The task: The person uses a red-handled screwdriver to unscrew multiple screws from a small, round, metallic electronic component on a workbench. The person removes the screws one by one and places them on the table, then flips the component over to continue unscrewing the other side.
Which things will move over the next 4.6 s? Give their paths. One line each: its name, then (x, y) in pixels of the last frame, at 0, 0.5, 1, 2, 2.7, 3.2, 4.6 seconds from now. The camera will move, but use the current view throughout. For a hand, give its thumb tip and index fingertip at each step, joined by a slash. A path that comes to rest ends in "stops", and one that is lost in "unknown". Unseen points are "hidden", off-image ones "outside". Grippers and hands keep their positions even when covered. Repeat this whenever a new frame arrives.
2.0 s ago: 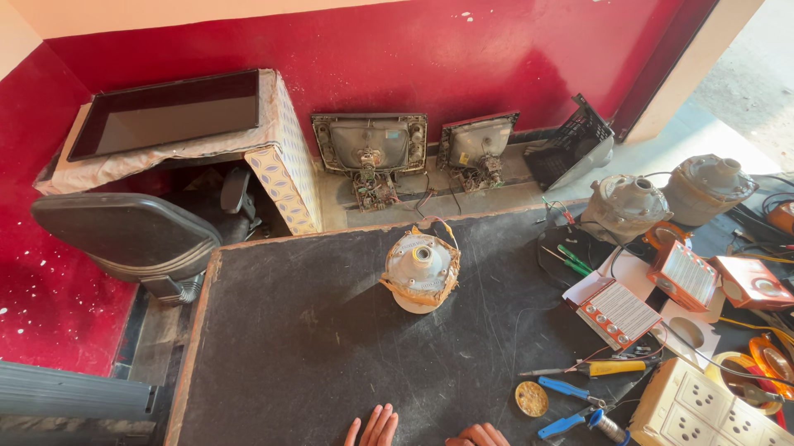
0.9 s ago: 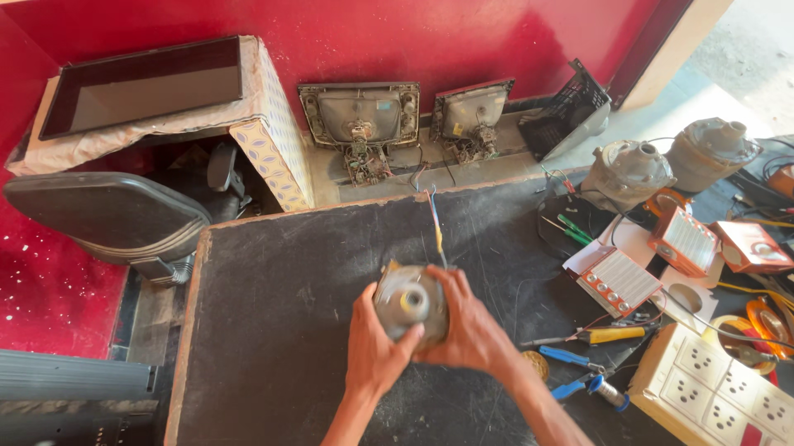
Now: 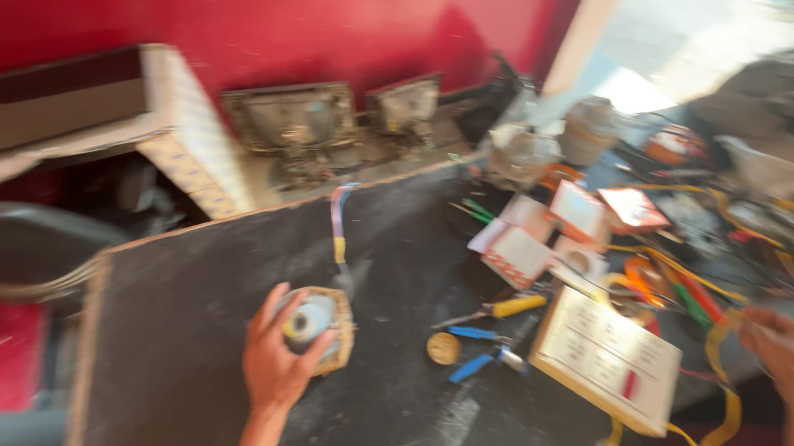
round grey metal horn driver unit: (313, 330) (323, 323) (324, 319) (324, 287) (319, 287) (319, 288) (312, 295)
red-handled screwdriver: hidden hidden (499, 182) (241, 214) (246, 206) (242, 208) (264, 206)
left hand: (333, 332)/(305, 294) (335, 331)/(301, 290) (333, 324)/(276, 274) (336, 293)/(300, 244) (332, 294)/(297, 239) (334, 293)/(301, 241) (330, 303)/(302, 248)

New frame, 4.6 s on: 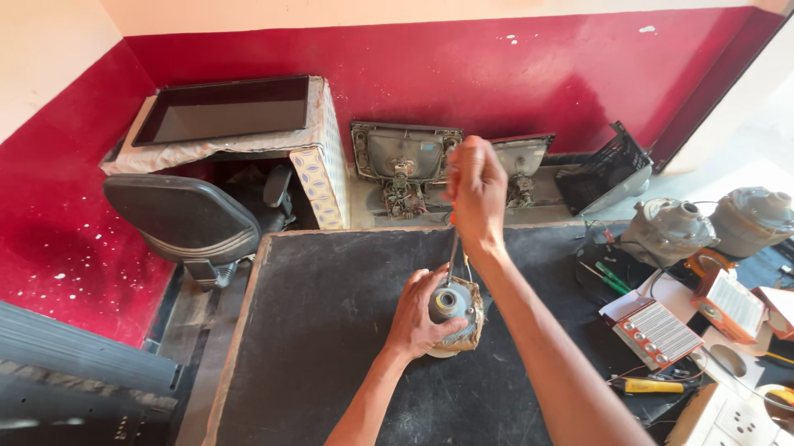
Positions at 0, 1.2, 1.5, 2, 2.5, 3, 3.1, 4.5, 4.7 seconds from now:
red-handled screwdriver: (457, 221) (459, 213) (470, 215) (469, 217) (463, 214) (470, 216) (473, 215) (432, 242) (440, 230)
left hand: (466, 325)/(447, 266) (462, 258)/(461, 253) (469, 259)/(466, 252) (460, 270)/(464, 257) (447, 285)/(447, 277) (447, 287)/(448, 277) (447, 285)/(449, 276) (423, 296)/(420, 285) (424, 295)/(421, 286)
right hand: (476, 138)/(453, 157) (450, 232)/(456, 206) (451, 231)/(464, 207) (453, 241)/(461, 226) (455, 237)/(452, 221) (458, 239)/(459, 223) (461, 236)/(462, 217) (418, 260)/(433, 232) (409, 238)/(468, 182)

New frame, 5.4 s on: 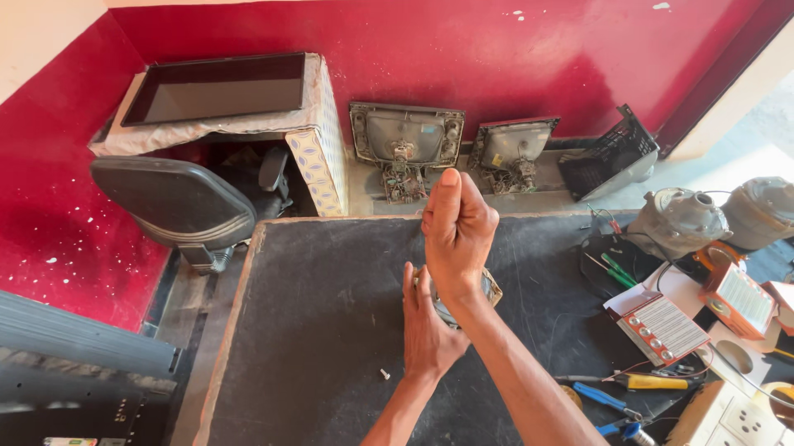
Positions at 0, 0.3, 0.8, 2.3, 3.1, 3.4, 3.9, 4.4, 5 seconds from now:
red-handled screwdriver: (442, 228) (441, 228) (440, 227) (451, 222) (459, 212) (464, 214) (509, 206) (524, 249) (505, 249)
left hand: (480, 322)/(428, 271) (476, 325)/(444, 250) (469, 328)/(456, 249) (452, 264)/(453, 253) (443, 285)/(442, 280) (443, 283)/(440, 275) (438, 269)/(439, 262) (341, 300)/(340, 283) (461, 323)/(476, 286)
right hand: (449, 177)/(438, 215) (445, 177)/(443, 213) (438, 160)/(437, 199) (440, 242)/(444, 229) (445, 242)/(444, 224) (450, 235)/(462, 202) (482, 219)/(497, 182) (499, 264)/(524, 217) (487, 260)/(504, 219)

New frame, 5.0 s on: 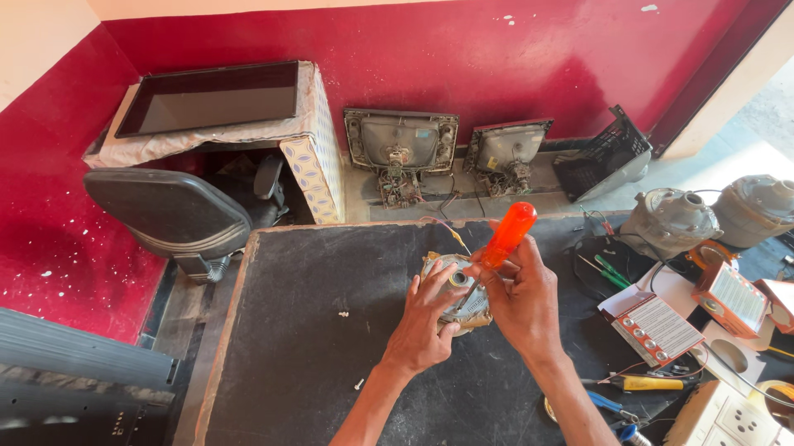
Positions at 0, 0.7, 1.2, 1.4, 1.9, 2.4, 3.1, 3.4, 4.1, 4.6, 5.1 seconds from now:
red-handled screwdriver: (495, 254) (488, 252) (489, 252) (483, 248) (480, 253) (497, 243) (494, 245) (495, 245) (477, 271) (477, 242) (474, 241)
left hand: (455, 328)/(470, 291) (469, 311)/(471, 294) (467, 311)/(468, 305) (471, 324)/(470, 305) (473, 332)/(472, 309) (471, 334)/(472, 308) (473, 334)/(472, 311) (473, 335)/(473, 309) (482, 337)/(476, 276) (474, 338)/(474, 279) (468, 284)/(482, 277)
right hand: (478, 265)/(494, 225) (465, 267)/(519, 209) (481, 240)/(534, 175) (472, 221)/(479, 193) (465, 231)/(470, 208) (453, 220)/(501, 201) (448, 221)/(496, 206) (453, 215)/(498, 205) (511, 197)/(491, 215) (500, 185)/(474, 211) (464, 211)/(459, 188)

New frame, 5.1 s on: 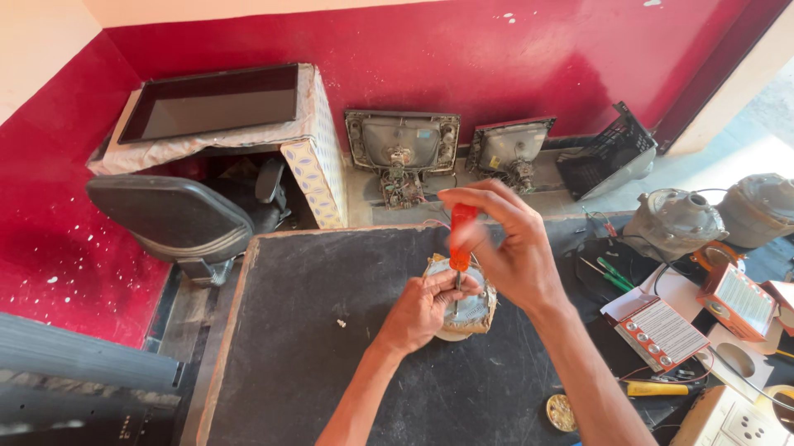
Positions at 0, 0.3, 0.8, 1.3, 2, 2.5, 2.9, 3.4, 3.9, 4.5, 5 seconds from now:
red-handled screwdriver: (462, 248) (473, 244) (470, 246) (479, 247) (483, 243) (478, 241) (479, 245) (532, 241) (521, 254) (540, 245) (520, 238)
left hand: (461, 288)/(475, 281) (471, 291)/(474, 281) (469, 292)/(479, 279) (475, 294)/(474, 285) (478, 290)/(474, 277) (476, 299)/(464, 285) (456, 315)/(452, 307) (430, 293)/(430, 286) (349, 388)/(359, 375) (303, 306)/(311, 292) (406, 289)/(409, 260)
right hand: (450, 218)/(446, 194) (450, 241)/(461, 174) (462, 237)/(471, 176) (459, 240)/(479, 177) (460, 235)/(475, 178) (473, 231)/(483, 173) (467, 242)/(482, 179) (532, 230)/(575, 165) (518, 244)/(553, 185) (542, 237)/(575, 183) (517, 226)/(541, 172)

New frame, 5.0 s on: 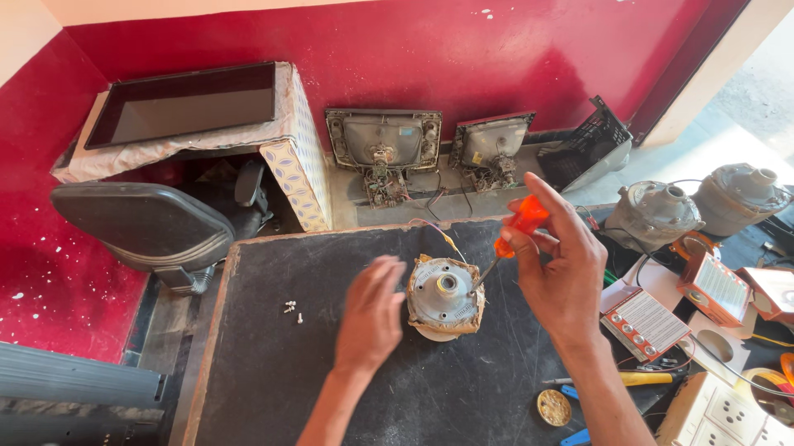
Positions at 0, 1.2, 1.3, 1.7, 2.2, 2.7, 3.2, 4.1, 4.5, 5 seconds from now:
red-handled screwdriver: (511, 239) (521, 226) (511, 226) (516, 232) (508, 225) (505, 228) (520, 229) (538, 299) (533, 291) (533, 291)
left hand: (398, 293)/(400, 263) (490, 281)/(503, 260) (490, 271)/(502, 264) (495, 274)/(505, 256) (496, 255)/(493, 246) (495, 265)/(495, 239) (473, 298)/(472, 285) (326, 322)/(323, 319) (432, 357)/(386, 293) (470, 334)/(417, 279)
right hand: (508, 227)/(530, 172) (525, 163)/(492, 204) (527, 152)/(478, 188) (486, 198)/(475, 162) (481, 206)/(488, 151) (474, 204)/(478, 162) (487, 212)/(493, 158) (525, 349)/(520, 343) (456, 315)/(483, 258) (427, 290)/(437, 266)

